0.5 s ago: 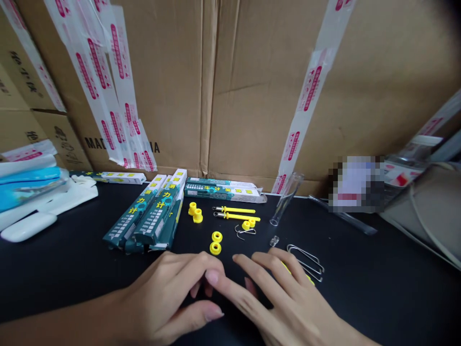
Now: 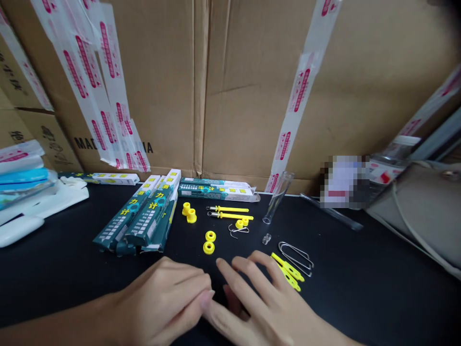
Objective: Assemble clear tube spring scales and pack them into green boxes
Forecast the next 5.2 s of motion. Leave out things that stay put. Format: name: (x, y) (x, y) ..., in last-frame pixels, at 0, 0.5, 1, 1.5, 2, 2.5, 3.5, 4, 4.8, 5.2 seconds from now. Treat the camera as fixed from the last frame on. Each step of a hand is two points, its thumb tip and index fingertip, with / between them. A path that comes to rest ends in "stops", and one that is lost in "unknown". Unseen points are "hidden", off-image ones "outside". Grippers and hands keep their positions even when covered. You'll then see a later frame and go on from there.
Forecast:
yellow plunger rod with spring: (232, 216) (232, 216) (232, 216) (232, 216) (232, 216) (220, 209) (202, 225) (212, 255) (215, 261) (220, 288)
yellow plastic ring: (209, 248) (209, 248) (209, 248) (209, 248) (209, 248) (209, 248) (208, 247) (239, 260) (246, 254) (229, 288)
left hand: (208, 292)/(199, 315) (220, 294)/(196, 321) (225, 295)/(195, 320) (221, 301)/(180, 333) (217, 262)/(188, 321) (211, 265)/(192, 319) (194, 231)/(185, 260) (208, 256)/(204, 273) (211, 262)/(199, 282) (222, 289)/(216, 304)
right hand: (226, 296)/(205, 294) (226, 293)/(200, 297) (218, 296)/(202, 295) (222, 290)/(209, 286) (238, 236)/(227, 229) (230, 213)/(227, 219) (215, 267)/(204, 246) (239, 261)/(232, 239) (241, 264)/(240, 243) (223, 306)/(226, 274)

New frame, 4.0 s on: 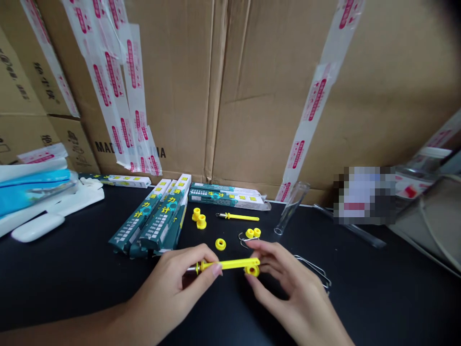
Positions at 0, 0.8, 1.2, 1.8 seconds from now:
yellow plunger rod with spring: (226, 264) (230, 270) (235, 300) (232, 263)
yellow plastic ring: (251, 271) (259, 266) (242, 301) (219, 264)
left hand: (220, 264)/(215, 282) (223, 271)/(210, 291) (234, 301)/(228, 316) (218, 251)/(222, 263)
right hand: (251, 272)/(244, 248) (254, 275)/(253, 253) (236, 319)/(238, 285) (258, 274)/(244, 258)

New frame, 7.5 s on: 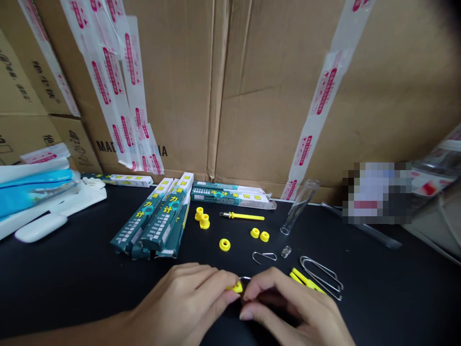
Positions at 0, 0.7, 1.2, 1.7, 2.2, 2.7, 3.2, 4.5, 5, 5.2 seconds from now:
yellow plunger rod with spring: (236, 287) (236, 285) (200, 310) (225, 294) (195, 321) (196, 327) (203, 343) (229, 283) stops
yellow plastic ring: hidden hidden (192, 322) (192, 332) (186, 333) (196, 329) hidden hidden hidden hidden
small metal hook: (244, 280) (250, 288) (242, 273) (236, 275) (231, 271) (235, 272) (231, 282) (231, 275) stops
left hand: (238, 291)/(238, 295) (246, 286)/(239, 288) (249, 286)/(228, 279) (253, 301)/(230, 304) (241, 274)/(227, 296) (244, 282)/(229, 313) (243, 295)/outside (216, 313)/(235, 305) (230, 315)/(238, 321) unknown
right hand: (238, 304)/(246, 305) (242, 294)/(255, 292) (248, 279)/(243, 276) (242, 283)/(245, 279) (235, 293)/(239, 298) (252, 295)/(237, 283) (249, 293)/(254, 317) (247, 286)/(254, 314) (249, 287)/(255, 317) (250, 290)/(257, 320)

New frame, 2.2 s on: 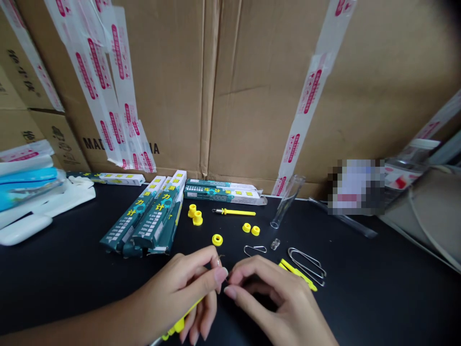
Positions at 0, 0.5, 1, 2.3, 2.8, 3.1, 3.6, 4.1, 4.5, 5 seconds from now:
yellow plunger rod with spring: (187, 313) (189, 319) (195, 333) (221, 277) (223, 277) (224, 278) (226, 278) (223, 282) (217, 276) (228, 300)
yellow plastic ring: (179, 325) (188, 321) hidden hidden hidden hidden hidden hidden hidden hidden
small metal hook: (223, 264) (227, 265) (223, 275) (223, 269) (224, 270) (223, 270) (224, 269) (221, 271) (219, 270) (234, 297)
left hand: (232, 266)/(218, 288) (235, 274)/(221, 304) (233, 286)/(206, 336) (209, 305)/(227, 297) (222, 305)/(230, 312) unknown
right hand: (227, 285)/(230, 289) (243, 286)/(228, 275) (239, 284)/(245, 307) (238, 278)/(245, 304) (240, 279)/(246, 306) (240, 281)/(247, 309) (240, 281)/(247, 309) (237, 285)/(244, 314) (243, 284)/(238, 295) (240, 307)/(219, 277)

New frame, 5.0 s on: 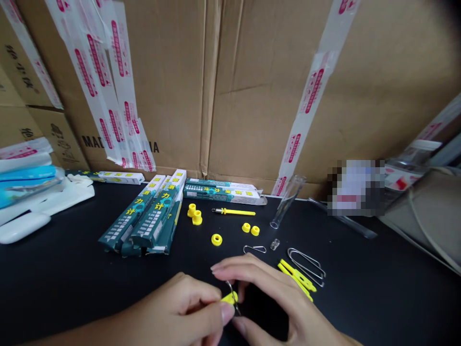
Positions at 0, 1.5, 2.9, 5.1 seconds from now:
yellow plunger rod with spring: (228, 300) (186, 323) (207, 257) (206, 259)
yellow plastic ring: hidden (180, 334) (196, 238) (206, 259)
small metal hook: (233, 297) hidden (232, 288) (166, 334)
left hand: (244, 299)/outside (229, 264)/(227, 306) (204, 230)/(212, 227) (225, 257)/(227, 255)

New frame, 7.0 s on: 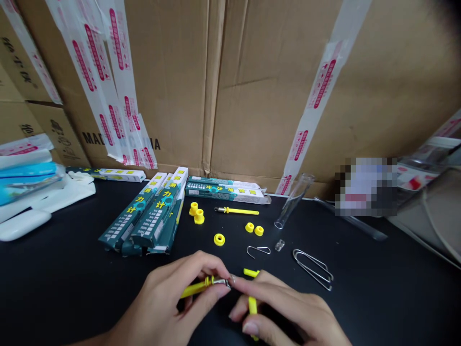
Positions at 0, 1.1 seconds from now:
yellow plunger rod with spring: (197, 287) (211, 293)
left hand: (225, 282)/(227, 285) (220, 293)/(224, 296)

